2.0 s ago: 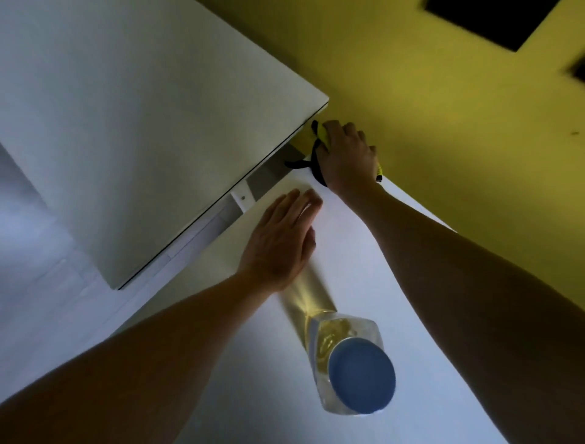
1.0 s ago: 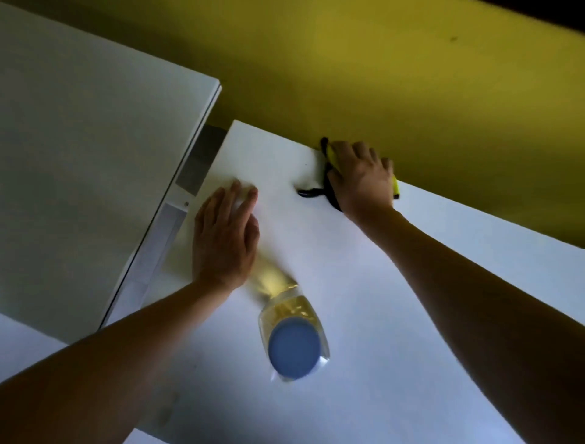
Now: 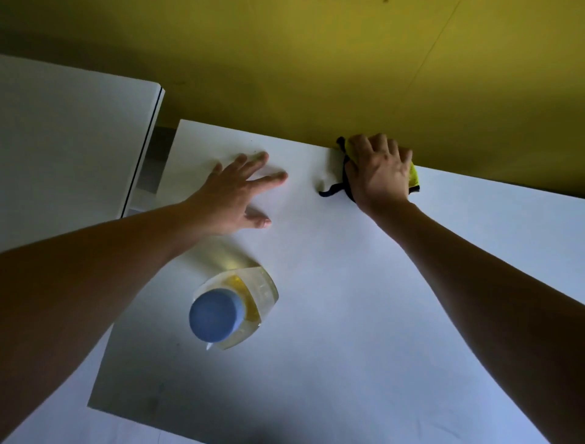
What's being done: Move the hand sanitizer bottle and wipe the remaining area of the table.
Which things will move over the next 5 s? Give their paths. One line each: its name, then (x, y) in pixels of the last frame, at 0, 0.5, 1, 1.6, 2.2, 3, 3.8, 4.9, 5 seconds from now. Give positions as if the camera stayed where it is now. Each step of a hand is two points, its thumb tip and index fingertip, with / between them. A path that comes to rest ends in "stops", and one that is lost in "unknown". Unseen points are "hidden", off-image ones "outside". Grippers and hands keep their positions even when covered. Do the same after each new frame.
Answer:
yellow cloth with black trim: (375, 172) (428, 182) (394, 174) (429, 181) (507, 198) (498, 198) (579, 210) (583, 211) outside
left hand: (269, 223)/(283, 172) (269, 222)/(285, 169) (376, 237)/(355, 195) (373, 237)/(354, 194) (373, 237)/(354, 194) (374, 237)/(354, 196) (481, 290)/(474, 252) (522, 296)/(505, 251) (523, 294)/(506, 250)
right hand: (350, 163)/(359, 148) (404, 176)/(410, 161) (366, 167)/(371, 151) (404, 172)/(411, 160) (483, 183)/(488, 171) (475, 186)/(478, 176) (559, 197)/(559, 187) (566, 203)/(555, 186) outside

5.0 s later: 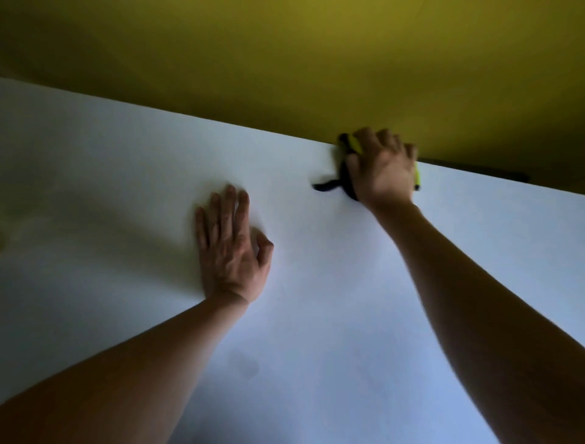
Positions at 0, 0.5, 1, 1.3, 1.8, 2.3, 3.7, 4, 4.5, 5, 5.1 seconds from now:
yellow cloth with black trim: (378, 168) (294, 152) (401, 169) (311, 156) (404, 173) (466, 191) (496, 194) (513, 195) (475, 188) (524, 198) (501, 193)
left hand: (256, 234)/(235, 192) (254, 234)/(235, 191) (255, 237)/(235, 193) (256, 235)/(235, 193) (255, 233)/(236, 193) (376, 271)/(367, 230) (376, 270)/(367, 227) (378, 270)/(368, 226) (451, 284)/(439, 251) (465, 293)/(462, 254) (466, 295)/(463, 254)
right hand: (353, 154)/(361, 143) (264, 139)/(277, 125) (381, 153)/(392, 150) (284, 140)/(298, 131) (383, 160)/(391, 152) (448, 179)/(450, 162) (478, 181)/(480, 167) (497, 181)/(502, 172) (457, 179)/(459, 162) (509, 188)/(511, 175) (485, 182)/(486, 166)

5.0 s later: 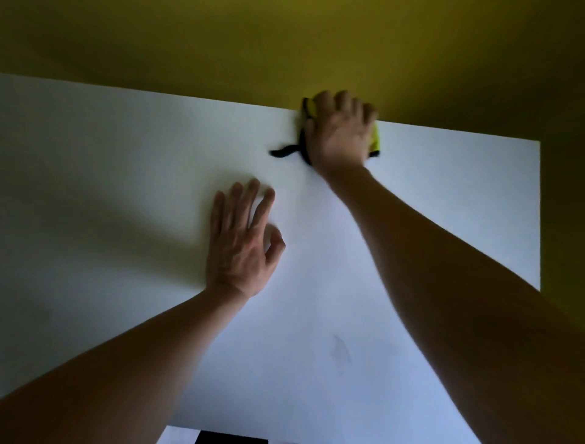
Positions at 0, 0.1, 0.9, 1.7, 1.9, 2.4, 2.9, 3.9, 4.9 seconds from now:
yellow cloth with black trim: (338, 132) (313, 128) (361, 135) (398, 141) (505, 156) (459, 149) (521, 244) (447, 319) (435, 238)
left hand: (269, 229)/(265, 190) (270, 230)/(266, 190) (277, 224)/(270, 188) (380, 229)/(383, 187) (380, 228)/(385, 187) (379, 230)/(385, 186) (379, 231)/(383, 189) (435, 300)/(409, 263) (405, 263)/(422, 229)
right hand: (313, 121)/(325, 110) (284, 114)/(296, 102) (337, 122)/(346, 110) (377, 127)/(382, 110) (487, 134)/(489, 123) (443, 131)/(449, 121) (518, 232)/(547, 220) (465, 306)/(482, 282) (450, 255)/(465, 222)

